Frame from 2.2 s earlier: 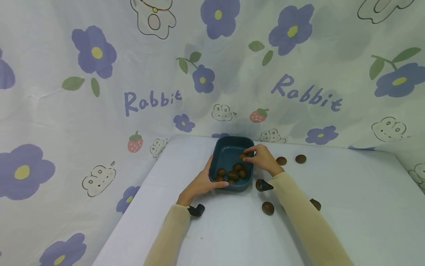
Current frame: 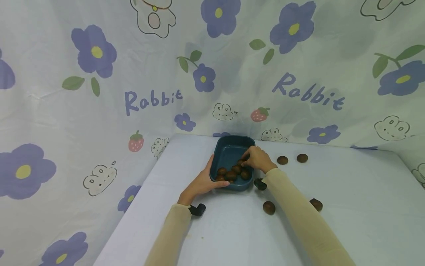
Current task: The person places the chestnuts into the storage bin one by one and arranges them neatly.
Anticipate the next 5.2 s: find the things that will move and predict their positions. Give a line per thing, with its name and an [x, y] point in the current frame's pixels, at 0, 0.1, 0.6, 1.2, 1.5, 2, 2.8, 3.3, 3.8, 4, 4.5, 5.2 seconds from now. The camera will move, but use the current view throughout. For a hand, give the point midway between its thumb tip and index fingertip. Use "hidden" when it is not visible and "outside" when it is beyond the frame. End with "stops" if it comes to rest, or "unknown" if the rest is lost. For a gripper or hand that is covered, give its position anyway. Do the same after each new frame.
brown chestnut: [261, 184] [261, 184] [261, 184] [261, 184] [261, 184] [261, 184] [261, 184] [263, 181] [263, 174] [262, 172] [258, 168] [248, 170]
right hand: [235, 163] [235, 163] [243, 153] [259, 162] [261, 167] [258, 179] [255, 186] [256, 183] [257, 177] [257, 174] [253, 170] [242, 172]

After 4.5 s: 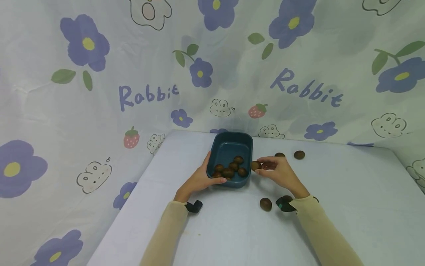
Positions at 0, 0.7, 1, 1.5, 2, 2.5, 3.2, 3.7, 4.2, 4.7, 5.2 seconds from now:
brown chestnut: [255, 166] [245, 168] [240, 170] [236, 172] [234, 175] stops
right hand: [250, 167] [240, 170] [235, 172] [230, 175] [228, 176] [229, 177] [256, 160] [296, 169] [311, 187] [306, 199] [304, 203]

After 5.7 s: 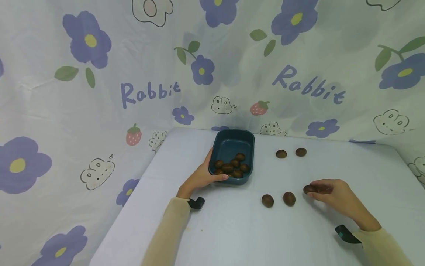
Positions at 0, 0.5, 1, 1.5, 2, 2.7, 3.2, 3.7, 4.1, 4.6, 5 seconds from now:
brown chestnut: [309, 190] [301, 177] [279, 159] [255, 145] [236, 139] [223, 145] [222, 153] [222, 156] stops
right hand: [303, 192] [296, 180] [274, 161] [250, 146] [230, 140] [216, 145] [214, 154] [213, 158] [213, 158] [214, 152] [228, 137]

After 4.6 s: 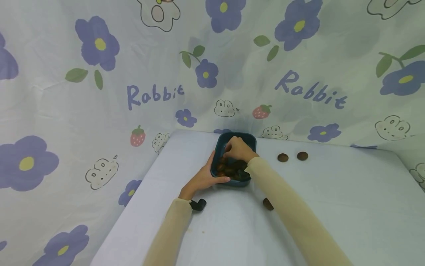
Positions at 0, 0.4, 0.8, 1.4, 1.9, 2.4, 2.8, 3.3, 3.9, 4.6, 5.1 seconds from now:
brown chestnut: [283, 157] [283, 157] [283, 157] [283, 157] [283, 157] [283, 157] [282, 158] [282, 157] [273, 148] [256, 151] [243, 152]
right hand: [217, 154] [231, 140] [266, 136] [283, 147] [283, 153] [279, 157] [278, 158] [277, 157] [269, 149] [252, 152] [238, 152]

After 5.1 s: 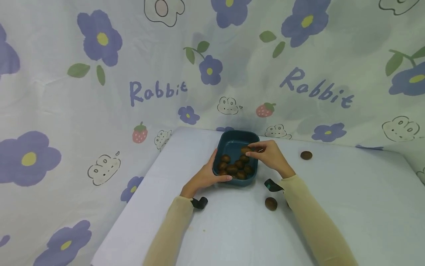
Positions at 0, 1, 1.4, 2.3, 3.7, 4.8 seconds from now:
brown chestnut: [246, 151] [236, 156] [235, 158] stops
right hand: [240, 151] [229, 157] [229, 158] [226, 161] [290, 168] [288, 203]

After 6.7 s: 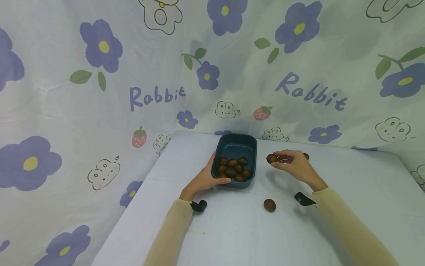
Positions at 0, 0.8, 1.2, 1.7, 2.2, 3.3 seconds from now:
brown chestnut: [272, 159] [258, 148] [253, 148] [249, 151] [244, 154] [244, 155]
right hand: [267, 160] [252, 150] [245, 149] [240, 152] [238, 154] [237, 155]

